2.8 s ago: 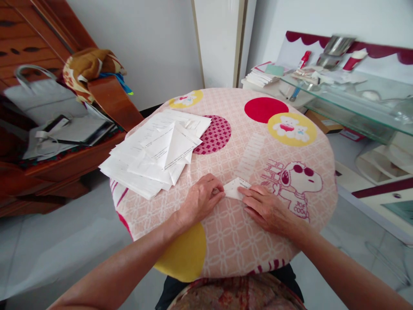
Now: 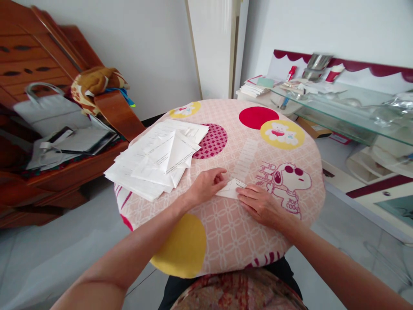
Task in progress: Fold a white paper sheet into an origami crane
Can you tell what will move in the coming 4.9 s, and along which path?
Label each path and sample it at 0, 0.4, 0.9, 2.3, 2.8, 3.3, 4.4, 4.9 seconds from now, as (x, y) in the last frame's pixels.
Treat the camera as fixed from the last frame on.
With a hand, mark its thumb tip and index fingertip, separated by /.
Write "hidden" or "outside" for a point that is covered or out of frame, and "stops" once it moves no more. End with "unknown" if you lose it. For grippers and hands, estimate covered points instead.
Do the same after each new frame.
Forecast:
small folded white origami paper: (231, 189) (229, 185) (223, 172) (218, 174) (220, 176) (223, 176) (225, 182) (225, 185)
left hand: (223, 183)/(227, 176) (234, 179)/(226, 181) (225, 168)/(222, 168) (221, 167)/(219, 168) (219, 167)/(221, 167) (219, 165)/(224, 166) (219, 173)/(224, 174) (218, 175)/(221, 176)
right hand: (242, 203)/(236, 203) (240, 185)/(236, 172) (224, 162)/(225, 164) (224, 167)/(219, 164) (226, 167)/(219, 166) (228, 166)/(222, 166) (231, 173)/(229, 177) (233, 174)/(233, 179)

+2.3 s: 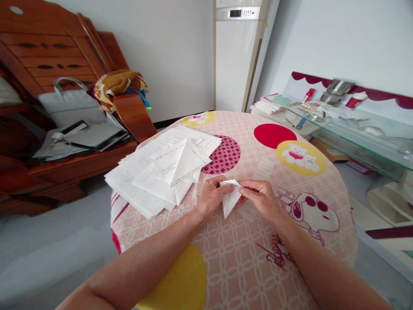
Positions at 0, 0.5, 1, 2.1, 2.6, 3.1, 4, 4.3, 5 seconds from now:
small folded white origami paper: (230, 196) (232, 198) (235, 199) (236, 205) (235, 207) (236, 209) (238, 213) (237, 207) (235, 210)
left hand: (235, 188)/(232, 188) (233, 188)/(235, 188) (233, 186)/(237, 186) (231, 194)/(235, 195) (228, 195)/(232, 197) (227, 207)/(237, 201) (237, 202)/(238, 197) (241, 193)/(234, 201) (242, 194)/(235, 200)
right hand: (239, 190)/(233, 185) (241, 190)/(232, 187) (243, 188)/(235, 186) (243, 195)/(240, 198) (245, 195)/(244, 201) (250, 201)/(248, 208) (241, 200)/(245, 202) (242, 194)/(246, 197) (239, 195)/(244, 204)

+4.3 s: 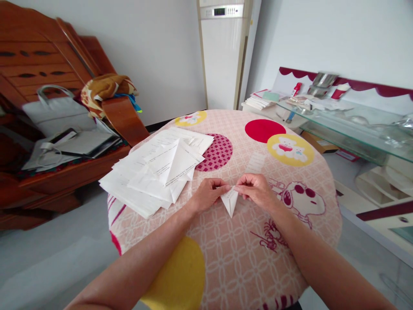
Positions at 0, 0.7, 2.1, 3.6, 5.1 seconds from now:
left hand: (233, 187)/(227, 195) (233, 187)/(228, 194) (230, 193)/(233, 188) (218, 194)/(228, 198) (234, 210)/(241, 196)
right hand: (234, 188)/(238, 190) (231, 188)/(237, 197) (234, 185)/(232, 181) (244, 190)/(232, 189) (250, 197)/(250, 201)

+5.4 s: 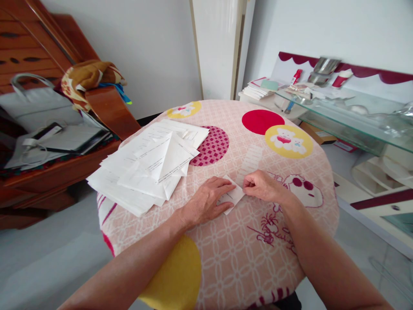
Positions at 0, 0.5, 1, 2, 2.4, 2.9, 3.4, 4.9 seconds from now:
small folded white origami paper: (233, 195) (231, 190) (231, 191) (229, 194) (224, 193) (227, 194) (228, 192) (219, 193)
left hand: (232, 205)/(238, 189) (225, 195)/(231, 188) (222, 193)/(229, 186) (221, 194)/(230, 181) (214, 180)/(214, 176) (218, 194)/(222, 192) (221, 195)/(224, 194) (210, 193)/(217, 192)
right hand: (246, 191)/(247, 194) (243, 186)/(245, 188) (241, 187)/(246, 192) (238, 186)/(240, 189) (237, 189)/(228, 184) (235, 189)/(229, 181) (237, 184)/(232, 182) (220, 218)/(220, 210)

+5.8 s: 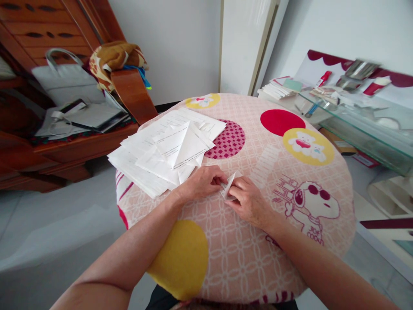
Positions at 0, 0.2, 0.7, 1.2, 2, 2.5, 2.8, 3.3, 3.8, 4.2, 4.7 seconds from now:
small folded white origami paper: (228, 187) (227, 185) (228, 179) (225, 182) (226, 185) (227, 186) (229, 187) (228, 187) (226, 187) (227, 188) (232, 190)
left hand: (222, 186)/(226, 185) (225, 177)/(224, 185) (229, 183)/(220, 182) (218, 178)/(216, 178) (216, 177)/(221, 174) (221, 177)/(221, 176) (222, 175)/(221, 174) (219, 174)/(222, 173) (221, 178)/(227, 179) (228, 199)/(233, 180) (225, 196)/(231, 184)
right hand: (227, 198)/(227, 199) (226, 198)/(227, 199) (221, 206)/(223, 195) (217, 208)/(222, 193) (240, 185)/(223, 174) (238, 184)/(223, 169) (237, 184)/(221, 169) (237, 183)/(223, 170) (236, 182)/(222, 171) (236, 183)/(226, 174) (247, 195)/(241, 187)

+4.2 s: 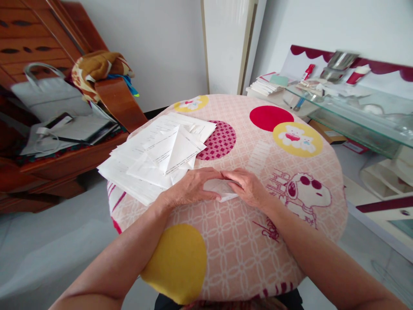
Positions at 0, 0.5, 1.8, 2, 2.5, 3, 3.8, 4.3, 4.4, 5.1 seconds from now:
small folded white origami paper: (221, 189) (226, 190) (229, 192) (228, 192) (231, 192) (220, 194) (213, 190) stops
left hand: (223, 199)/(226, 179) (220, 196)/(225, 184) (221, 194)/(231, 191) (220, 192)/(235, 189) (221, 193)/(231, 191) (218, 195)/(228, 189) (198, 188)/(198, 187) (200, 187)/(207, 184) (200, 186)/(206, 184) (199, 188)/(202, 191)
right hand: (229, 182)/(219, 174) (242, 193)/(235, 186) (242, 195)/(234, 197) (237, 199)/(228, 194) (243, 219)/(238, 198) (225, 212)/(220, 185) stops

